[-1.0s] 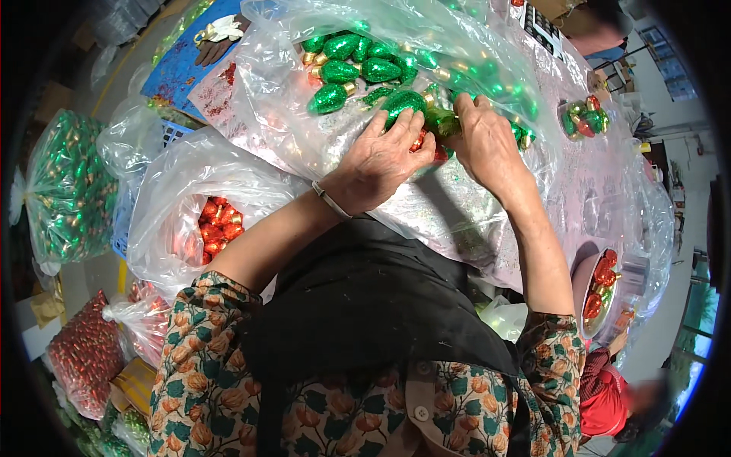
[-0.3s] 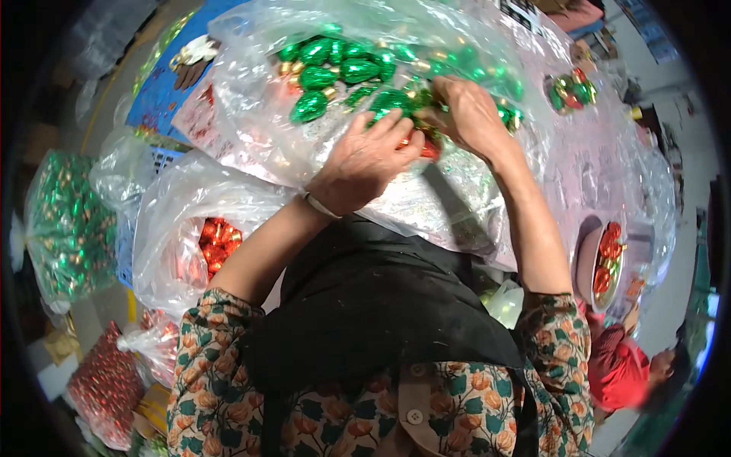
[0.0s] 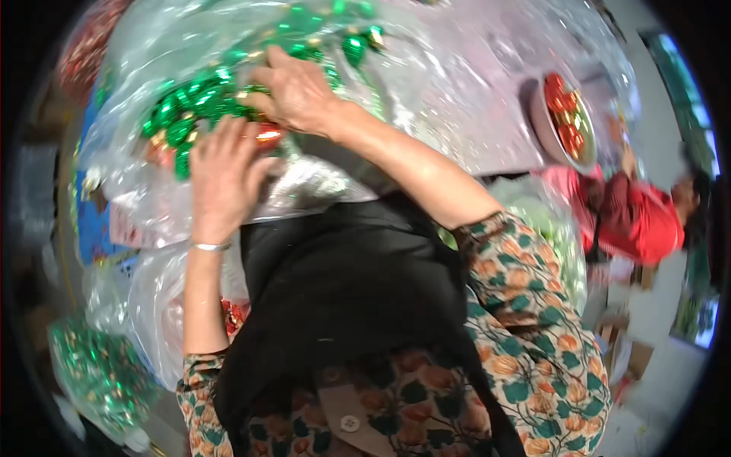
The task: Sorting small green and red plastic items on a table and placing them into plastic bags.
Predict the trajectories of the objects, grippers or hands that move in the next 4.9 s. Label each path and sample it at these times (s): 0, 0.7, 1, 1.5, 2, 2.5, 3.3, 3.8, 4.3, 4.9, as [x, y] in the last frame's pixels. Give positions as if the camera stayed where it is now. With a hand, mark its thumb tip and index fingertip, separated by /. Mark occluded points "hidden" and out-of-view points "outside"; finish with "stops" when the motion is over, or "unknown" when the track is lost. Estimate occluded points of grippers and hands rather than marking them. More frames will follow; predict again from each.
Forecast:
clear plastic tub filled with ornaments: [249, 123] [271, 120] [254, 127] [345, 86] outside outside stops
clear round plastic tub: hidden hidden [517, 50] [517, 50] [517, 50] [518, 35] [331, 133] [339, 126] stops
red glitter bulb ornament: hidden hidden hidden hidden hidden hidden [211, 289] [215, 304] [208, 145] [182, 78]
dark green glitter bulb ornament: [184, 161] [184, 161] [184, 161] [184, 161] [184, 161] [184, 161] [184, 161] [184, 161] [177, 130] [221, 142]
left hand: [264, 156]/[254, 125] [261, 114]/[255, 89] [207, 193]/[203, 189] [218, 256]/[216, 258] [238, 246]/[235, 248] [252, 253]/[249, 254] [223, 286]/[216, 281] [223, 305]/[205, 303] [220, 159]/[196, 136] [209, 90]/[183, 67]
right hand: [247, 100]/[256, 84] [503, 249]/[506, 250] [409, 150]/[400, 119] [397, 108]/[406, 87] [446, 7]/[455, 1] [518, 37]/[521, 38] [348, 111]/[333, 87] [551, 172]/[555, 170] [513, 239]/[519, 242] [465, 111]/[480, 86]

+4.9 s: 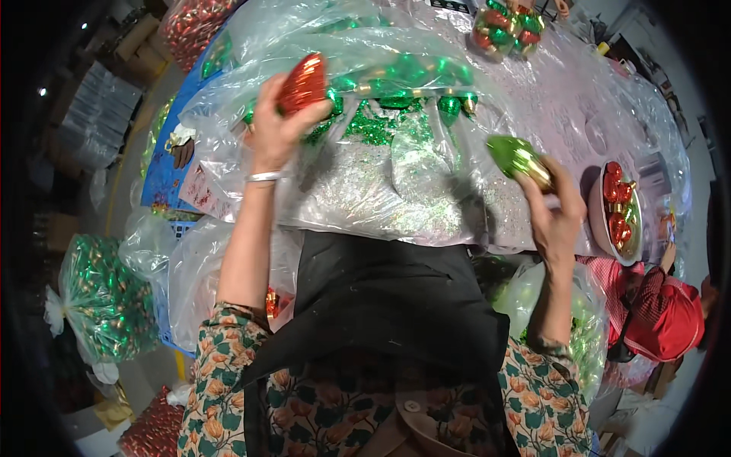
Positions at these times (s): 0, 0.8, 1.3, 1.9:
clear round plastic tub: [423, 166] [405, 194] [392, 198] [399, 193]
red glitter bulb ornament: [303, 86] [414, 195] stops
lime green glitter bulb ornament: [517, 160] [392, 176] [375, 187] [377, 185]
dark green glitter bulb ornament: [317, 152] [394, 202] [381, 212] [381, 212]
left hand: [327, 104]/[306, 77] [386, 194]/[382, 188] [364, 210]/[366, 203] [369, 206]/[369, 202]
right hand: [526, 177]/[541, 158] [484, 174]/[487, 166] [411, 171]/[399, 175] [418, 186]/[406, 185]

